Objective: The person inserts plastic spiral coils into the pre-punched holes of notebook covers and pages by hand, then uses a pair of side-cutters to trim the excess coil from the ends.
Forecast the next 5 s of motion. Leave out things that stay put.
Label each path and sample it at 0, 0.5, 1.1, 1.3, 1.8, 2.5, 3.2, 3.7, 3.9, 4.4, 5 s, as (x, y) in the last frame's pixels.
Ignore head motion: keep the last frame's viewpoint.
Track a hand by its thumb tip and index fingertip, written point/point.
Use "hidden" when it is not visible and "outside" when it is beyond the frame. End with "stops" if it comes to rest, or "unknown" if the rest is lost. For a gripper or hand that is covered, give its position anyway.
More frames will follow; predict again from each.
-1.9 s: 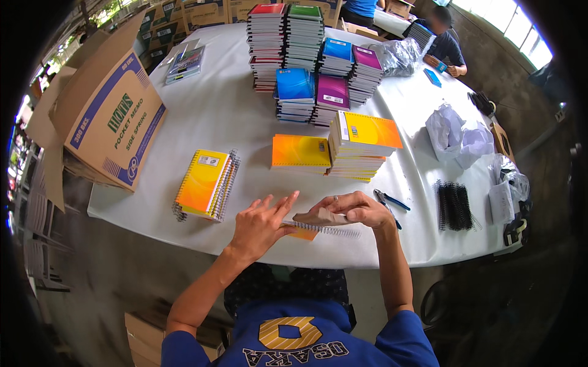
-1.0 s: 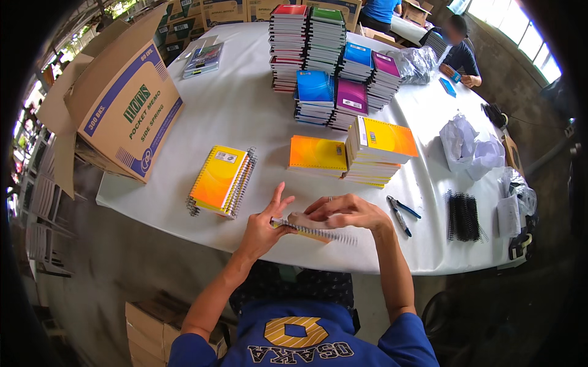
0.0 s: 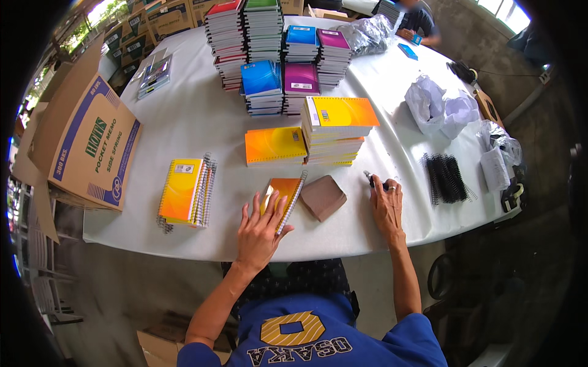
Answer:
yellow-orange notebook: (282, 197) (281, 196) (182, 184) (178, 188) stops
yellow-orange notebook: (276, 144) (276, 144) (276, 144) (276, 144) (269, 142) (274, 225) (273, 231) (270, 230) (268, 229) (267, 232) (267, 236)
blue-handled side-cutters: (379, 184) (305, 235) (382, 181) (383, 191) stops
black spiral coil: (292, 202) (292, 200) (199, 187) stops
black spiral coil: hidden hidden hidden hidden hidden hidden hidden (429, 169) (363, 199) (323, 219) (318, 232)
left hand: (290, 226)/(284, 197) (288, 221)/(280, 192) (196, 218)/(184, 178) (221, 204)/(206, 163) (286, 214)/(260, 179) (264, 231)/(258, 198) (285, 230)/(294, 203) (287, 229)/(291, 201) (290, 229)/(293, 198) unknown
right hand: (370, 196)/(372, 177) (303, 247)/(295, 230) (377, 183)/(376, 173) (337, 181)/(334, 173) (280, 162)/(276, 151) (286, 228)/(291, 218) (425, 172)/(430, 172) (430, 167)/(429, 159) (353, 206)/(349, 195) (317, 230)/(312, 221) (316, 214)/(325, 199)

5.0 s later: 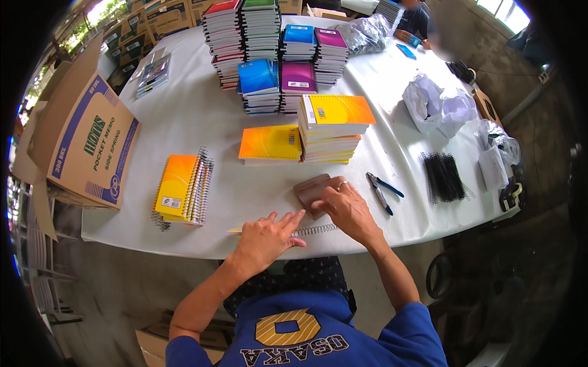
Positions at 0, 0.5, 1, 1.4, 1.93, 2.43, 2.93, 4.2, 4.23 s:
yellow-orange notebook: (264, 233) (258, 229) (262, 219) (264, 219) (259, 219) (261, 219) (271, 196) (181, 171) (176, 169)
brown pad: (315, 194) (308, 213) (298, 211) (296, 204) (275, 203) (274, 199) (319, 193) stops
blue-handled side-cutters: (381, 190) (381, 190) (381, 190) (381, 190) (381, 190) (381, 190) (381, 190) (365, 177) (366, 177)
black spiral coil: (315, 229) (313, 233) (314, 221) (301, 218) (276, 219) (271, 214) (280, 200) (198, 162) (188, 159)
left hand: (301, 246)/(301, 209) (282, 237)/(280, 191) (275, 227)/(272, 183) (270, 225)/(270, 182) (262, 218)/(227, 171) (260, 219)/(235, 176) (275, 218)/(263, 185) (190, 197)/(178, 158) (175, 195)/(168, 157)
right hand: (314, 211)/(322, 197) (316, 219)/(296, 212) (314, 217)/(292, 209) (308, 211)/(286, 205) (293, 202)/(277, 198) (285, 205)/(271, 200) (354, 196)/(363, 172) (359, 185)/(355, 173) (361, 183)/(358, 171)

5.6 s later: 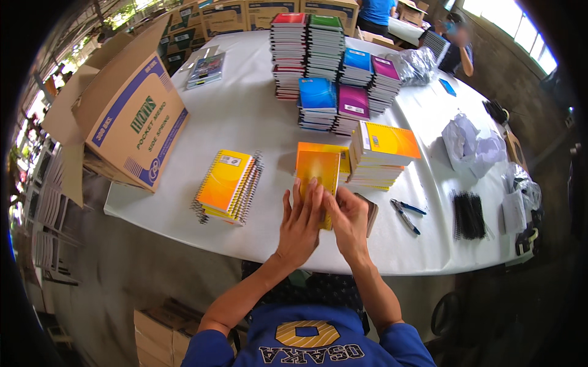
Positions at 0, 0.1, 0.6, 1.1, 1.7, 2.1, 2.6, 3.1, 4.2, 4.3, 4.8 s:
yellow-orange notebook: (318, 183) (330, 200) (313, 237) (311, 240) (306, 239) (308, 238) (307, 237) (306, 238) (299, 234) stops
black spiral coil: hidden hidden hidden (457, 209) (389, 229) (368, 237) (363, 239) (374, 226) (355, 235) (361, 232) (353, 242)
left hand: (320, 222)/(320, 188) (314, 223)/(321, 191) (328, 245)/(330, 203) (333, 247)/(342, 216) (329, 243)/(342, 217) (329, 241)/(348, 216) (327, 240)/(347, 210) (322, 240)/(347, 209) (326, 240)/(340, 207) (329, 242)/(343, 212) (326, 256)/(341, 223)
right hand: (329, 195)/(331, 198) (344, 206)/(352, 193) (324, 246)/(323, 237) (456, 206)/(461, 206) (382, 231)/(377, 220) (360, 240)/(356, 229) (359, 241)/(353, 233) (364, 234)/(357, 221) (350, 238)/(347, 226) (350, 237)/(350, 225) (359, 231)/(361, 212)

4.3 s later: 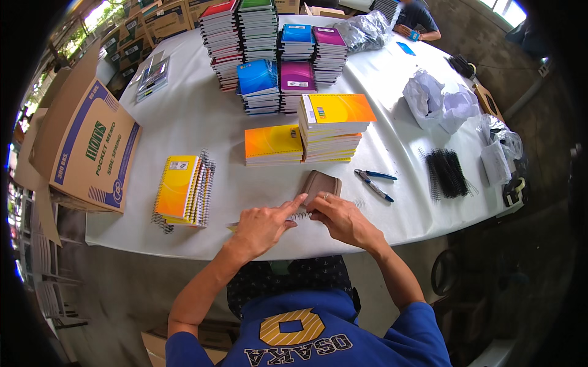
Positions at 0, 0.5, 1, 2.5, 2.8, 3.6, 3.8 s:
yellow-orange notebook: (262, 225) (264, 228) (259, 226) (263, 241) (267, 233) (265, 224) (267, 223)
brown pad: (321, 189) (321, 190) (299, 210) (308, 185) (314, 184) (290, 216) (291, 213)
black spiral coil: (323, 211) (319, 222) (302, 219) (305, 236) (320, 239) (317, 233) (316, 229)
left hand: (293, 227)/(301, 194) (293, 242)/(301, 205) (274, 233)/(271, 186) (261, 233)/(272, 210) (264, 237)/(279, 219) (277, 234)/(277, 191) (276, 228)/(275, 187)
right hand: (313, 219)/(309, 206) (324, 209)/(321, 190) (310, 211)/(294, 206) (300, 221)/(296, 209) (317, 208)/(311, 187) (305, 223)/(288, 210) (294, 217)/(288, 205)

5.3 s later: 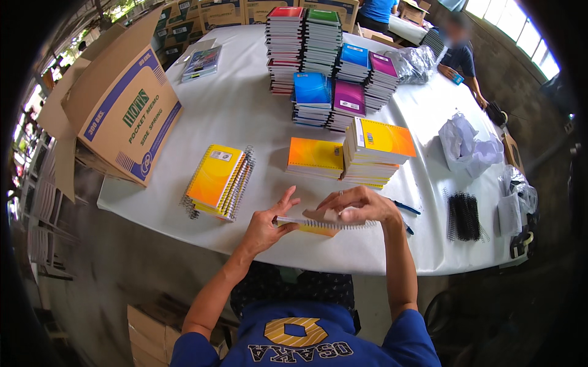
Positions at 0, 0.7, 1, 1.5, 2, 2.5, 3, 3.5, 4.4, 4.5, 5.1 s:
yellow-orange notebook: (306, 227) (306, 230) (307, 230) (302, 226) (310, 224) (309, 226) (312, 218) (309, 223) (304, 196) (306, 196) (216, 172)
brown pad: (331, 216) (317, 221) (330, 200) stops
blue-handled side-cutters: (404, 211) (404, 211) (404, 211) (404, 211) (404, 211) (404, 211) (404, 211) (404, 211) (318, 237) (315, 237) (402, 210)
black spiral coil: (334, 225) (323, 232) (320, 229) (312, 223) (325, 224) (324, 229) (324, 215) (314, 222) (307, 201) (309, 200) (233, 174)
left hand: (300, 229)/(291, 184) (296, 230)/(288, 188) (296, 231)/(298, 198) (292, 231)/(301, 207) (281, 229)/(297, 212) (282, 226)/(296, 209) (283, 224)/(296, 204) (305, 230)/(310, 204) (298, 218)/(298, 191) (298, 218)/(299, 192) (234, 216)/(235, 171)
right hand: (334, 220)/(321, 212) (321, 224)/(313, 214) (325, 214)/(329, 196) (329, 222)/(325, 215) (296, 230)/(294, 222) (302, 224)/(294, 218) (297, 221)/(292, 213) (336, 211)/(324, 194) (309, 245)/(312, 227) (308, 245)/(309, 231) (396, 211)/(399, 201)

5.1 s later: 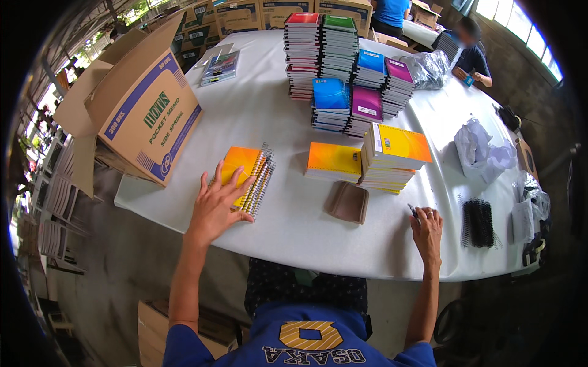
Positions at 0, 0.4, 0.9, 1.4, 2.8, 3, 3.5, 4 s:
yellow-orange notebook: (334, 158) (335, 159) (338, 191) (327, 235) (318, 236) stops
brown pad: (349, 203) (349, 203) (349, 203) (349, 203) (349, 203) (349, 203) (349, 203) (357, 229)
blue-handled side-cutters: (417, 215) (429, 225) stops
black spiral coil: hidden hidden hidden hidden (375, 233) (371, 235) (375, 248) (364, 243)
left hand: (254, 218)/(256, 174) (302, 193)/(297, 159) (323, 210)/(318, 177) (335, 242)/(342, 204) (336, 240)/(351, 214) (335, 240)/(351, 214) (341, 254)/(354, 226) (329, 246)/(341, 208)
right hand: (411, 216)/(415, 207) (332, 180)/(331, 169) (338, 189)/(352, 179) (326, 245)/(328, 234) (357, 238)/(355, 228) (357, 240)/(356, 230) (359, 245)/(356, 241) (370, 228)/(356, 213)

